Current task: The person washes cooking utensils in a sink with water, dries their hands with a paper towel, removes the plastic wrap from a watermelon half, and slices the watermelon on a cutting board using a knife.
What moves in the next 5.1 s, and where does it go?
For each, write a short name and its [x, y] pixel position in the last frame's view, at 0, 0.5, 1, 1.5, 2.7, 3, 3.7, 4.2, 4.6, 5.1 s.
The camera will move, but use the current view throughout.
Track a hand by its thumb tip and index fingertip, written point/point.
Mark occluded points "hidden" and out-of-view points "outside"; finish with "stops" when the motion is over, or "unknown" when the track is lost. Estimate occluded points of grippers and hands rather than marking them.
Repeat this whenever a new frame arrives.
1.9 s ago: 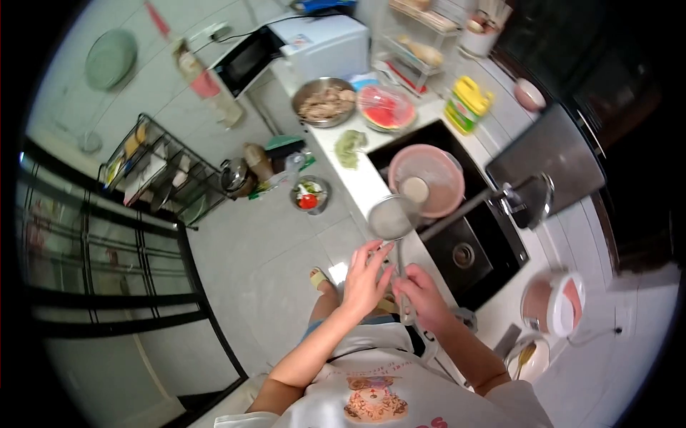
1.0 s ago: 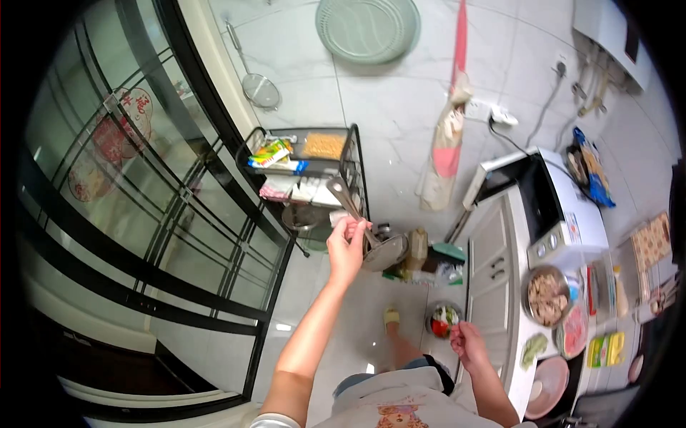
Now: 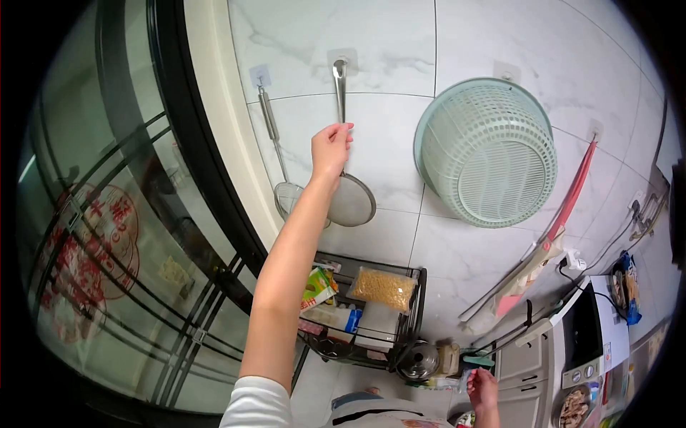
metal mesh skimmer: [349, 200] [360, 190] [360, 190] [360, 190] hidden hidden hidden hidden hidden hidden
left hand: [345, 125]/[353, 127] [350, 151]/[340, 146] outside unknown
right hand: [481, 368]/[475, 373] [471, 389]/[466, 389] outside outside unknown

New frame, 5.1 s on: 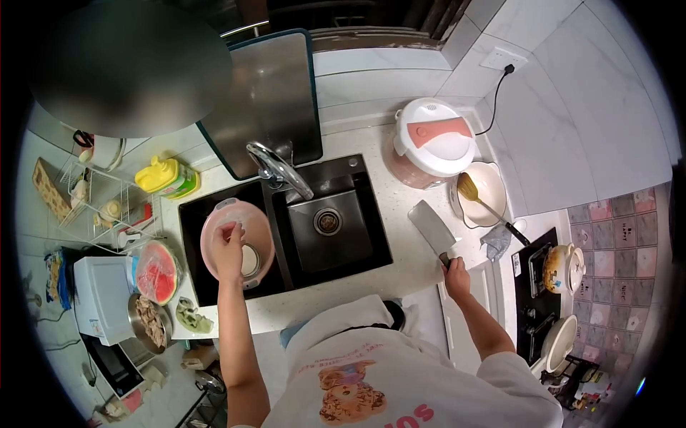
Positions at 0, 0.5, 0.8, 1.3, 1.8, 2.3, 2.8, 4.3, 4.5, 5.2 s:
cleaver: [435, 233] [433, 234] [433, 234] [433, 234] [433, 234] [433, 234] [433, 234] [330, 226] [320, 220] [298, 211]
steel cutting board with teal rim: [263, 105] [263, 105] [253, 106] [310, 62] [460, 223] [392, 277] [346, 281] [387, 273] stops
left hand: [236, 225]/[236, 223] [251, 223]/[251, 221] [255, 254]/[255, 252] [270, 260]/[269, 258] [347, 271]/[344, 264] [322, 281]/[304, 274] [296, 302]/[269, 302] [288, 179]/[290, 161] [299, 171]/[301, 153] [293, 170]/[297, 158]
right hand: [442, 267]/[451, 264] [321, 75]/[320, 48] [233, 40]/[241, 33] outside [575, 233]/[584, 245] [471, 288]/[468, 291] [421, 282]/[423, 282] [360, 261]/[367, 248] [351, 255]/[356, 241] [325, 234]/[334, 225]

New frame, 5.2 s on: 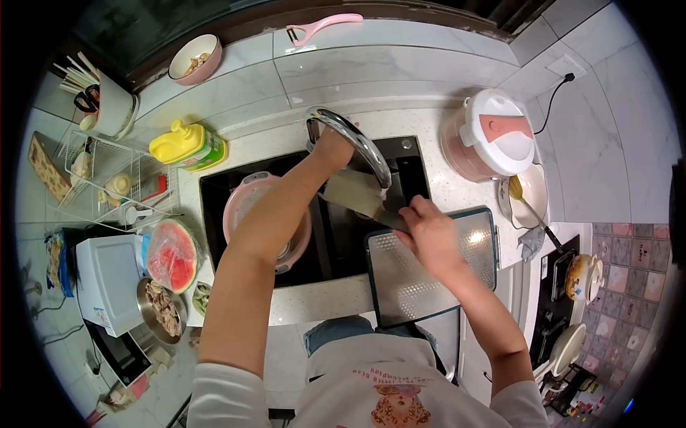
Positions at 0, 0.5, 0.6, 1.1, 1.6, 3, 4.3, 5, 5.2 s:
cleaver: [360, 197] [382, 203] [399, 212] [463, 241] [462, 243] [463, 242] [493, 247] stops
watermelon half: [171, 256] [171, 256] [171, 256] [171, 256] [171, 257] [401, 286] [463, 277] [465, 284] [465, 284]
clear plastic wrap: [169, 254] [169, 254] [169, 254] [169, 254] [169, 254] [401, 281] [455, 271] stops
left hand: [349, 147]/[352, 133] [352, 133]/[361, 125] [348, 132]/[354, 121] [210, 273]/[205, 282] [179, 278]/[180, 266] [381, 326]/[377, 299] [429, 291]/[435, 288] [427, 298]/[423, 302] [425, 295]/[420, 301]
right hand: [399, 230]/[411, 221] [440, 211]/[430, 231] [463, 222]/[453, 242] [464, 285]/[474, 282] [455, 291]/[463, 284] [458, 281]/[468, 269] [491, 271]/[484, 272] [488, 263]/[489, 264] [494, 255]/[489, 256]

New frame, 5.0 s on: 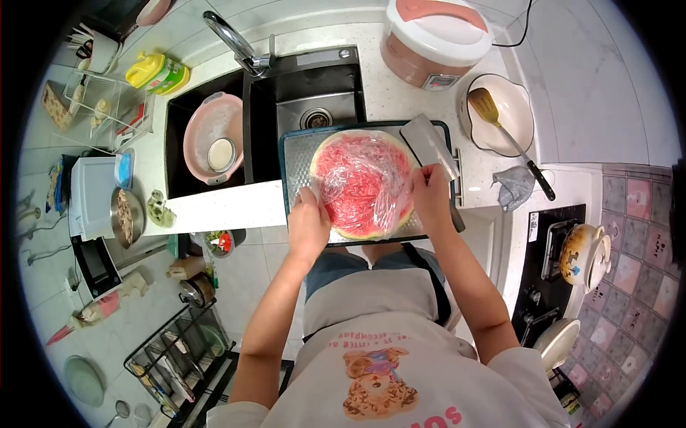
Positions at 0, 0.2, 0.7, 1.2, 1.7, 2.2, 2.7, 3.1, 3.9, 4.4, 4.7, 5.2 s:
watermelon half: [362, 184] [362, 184] [362, 184] [362, 184] [362, 184] [362, 184] [362, 184] [362, 184] [376, 173] [382, 179] [385, 184] [378, 188]
clear plastic wrap: [363, 181] [368, 178] [368, 181] [364, 187] [356, 172] [304, 207] [315, 216] [341, 213] [349, 260] [268, 172] [312, 145] [316, 137]
left hand: [320, 200]/[313, 204] [319, 196]/[313, 203] [320, 198]/[319, 209] [329, 209]/[330, 220] [328, 216]/[324, 225] [335, 216]/[331, 212] [316, 235]/[308, 216] [336, 234]/[327, 218] [330, 281]/[339, 268] [269, 192]/[260, 182] [309, 172]/[312, 157] [320, 183]/[293, 140]
right hand: [416, 170]/[420, 175] [427, 162]/[422, 165] [399, 224]/[410, 216] [386, 236]/[382, 244] [442, 98]/[436, 110] [230, 314]/[241, 309] [383, 233]/[391, 235] [422, 190]/[425, 184] [428, 180]/[412, 186] [434, 174]/[420, 180] [434, 175]/[422, 181] [435, 178]/[421, 187]

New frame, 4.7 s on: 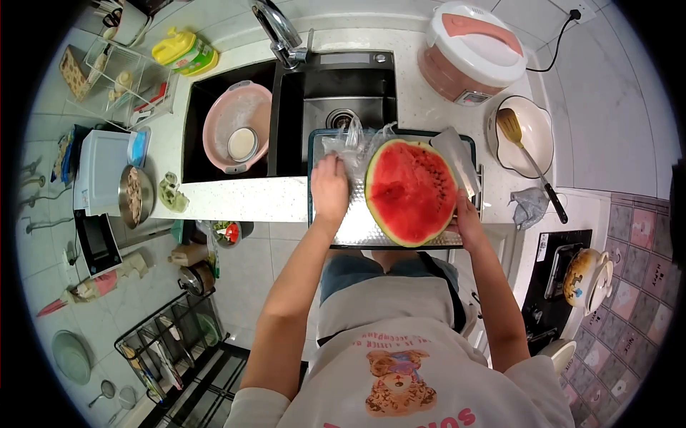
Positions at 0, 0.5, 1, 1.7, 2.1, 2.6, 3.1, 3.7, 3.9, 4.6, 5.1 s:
cleaver: [459, 166] [459, 166] [458, 169] [462, 149] [462, 156] [460, 155] [460, 157] [470, 145] [471, 139] [505, 173] [496, 146]
watermelon half: [412, 192] [404, 196] [395, 198] [399, 196] [397, 207] [401, 197] [403, 192] [421, 195] [431, 204] [436, 203] [433, 196]
left hand: [341, 172]/[345, 157] [350, 184]/[330, 138] [316, 180]/[313, 172] [341, 187]/[371, 181] [371, 200]/[380, 196] [407, 229]/[358, 181] [397, 211]/[358, 175] [418, 254]/[375, 195] [415, 244]/[382, 176] [439, 253]/[398, 185] [431, 240]/[395, 169]
right hand: [462, 189]/[447, 193] [463, 192]/[447, 199] [458, 210]/[472, 199] [459, 187]/[460, 199] [456, 190]/[456, 200] [458, 187]/[459, 195] [459, 193]/[462, 199] [472, 184]/[476, 190] [479, 175]/[486, 178] [490, 216]/[492, 215] [495, 182]/[490, 189]

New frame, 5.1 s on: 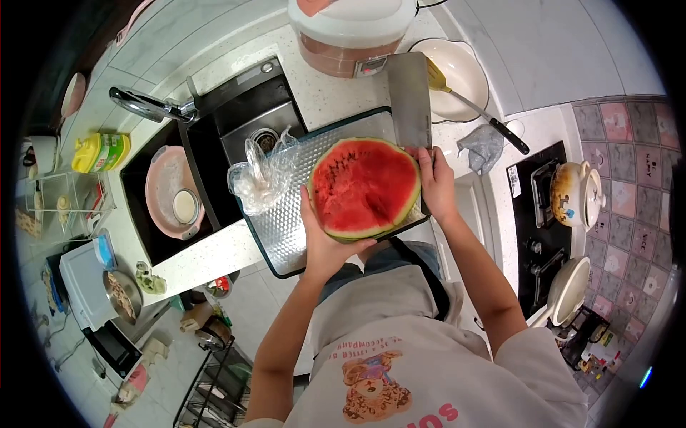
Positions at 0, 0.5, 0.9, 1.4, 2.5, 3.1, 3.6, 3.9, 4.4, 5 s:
cleaver: [411, 108] [393, 143] [397, 139] [421, 168] [394, 212] [386, 208] [368, 202] [382, 220] [382, 219] [368, 200]
watermelon half: [363, 189] [342, 195] [348, 175] [352, 175] [352, 170] [349, 171] [335, 175] [335, 177] [331, 178] [332, 184]
left hand: [373, 240]/[305, 186] [331, 176]/[285, 151] [354, 152]/[292, 118] [357, 148]/[300, 117] [339, 154]/[304, 123] [321, 150]/[302, 124] [298, 147]/[283, 129] [290, 155]/[280, 138] [280, 147]/[278, 136] [270, 154]/[287, 148]
right hand: [422, 149]/[421, 157] [404, 178]/[408, 190] [406, 175]/[403, 185] [460, 239]/[470, 226] [449, 265]/[451, 249] [442, 259]/[444, 246] [424, 247]/[420, 229] [440, 259]/[434, 242] [437, 259]/[430, 239] [418, 242]/[413, 223]

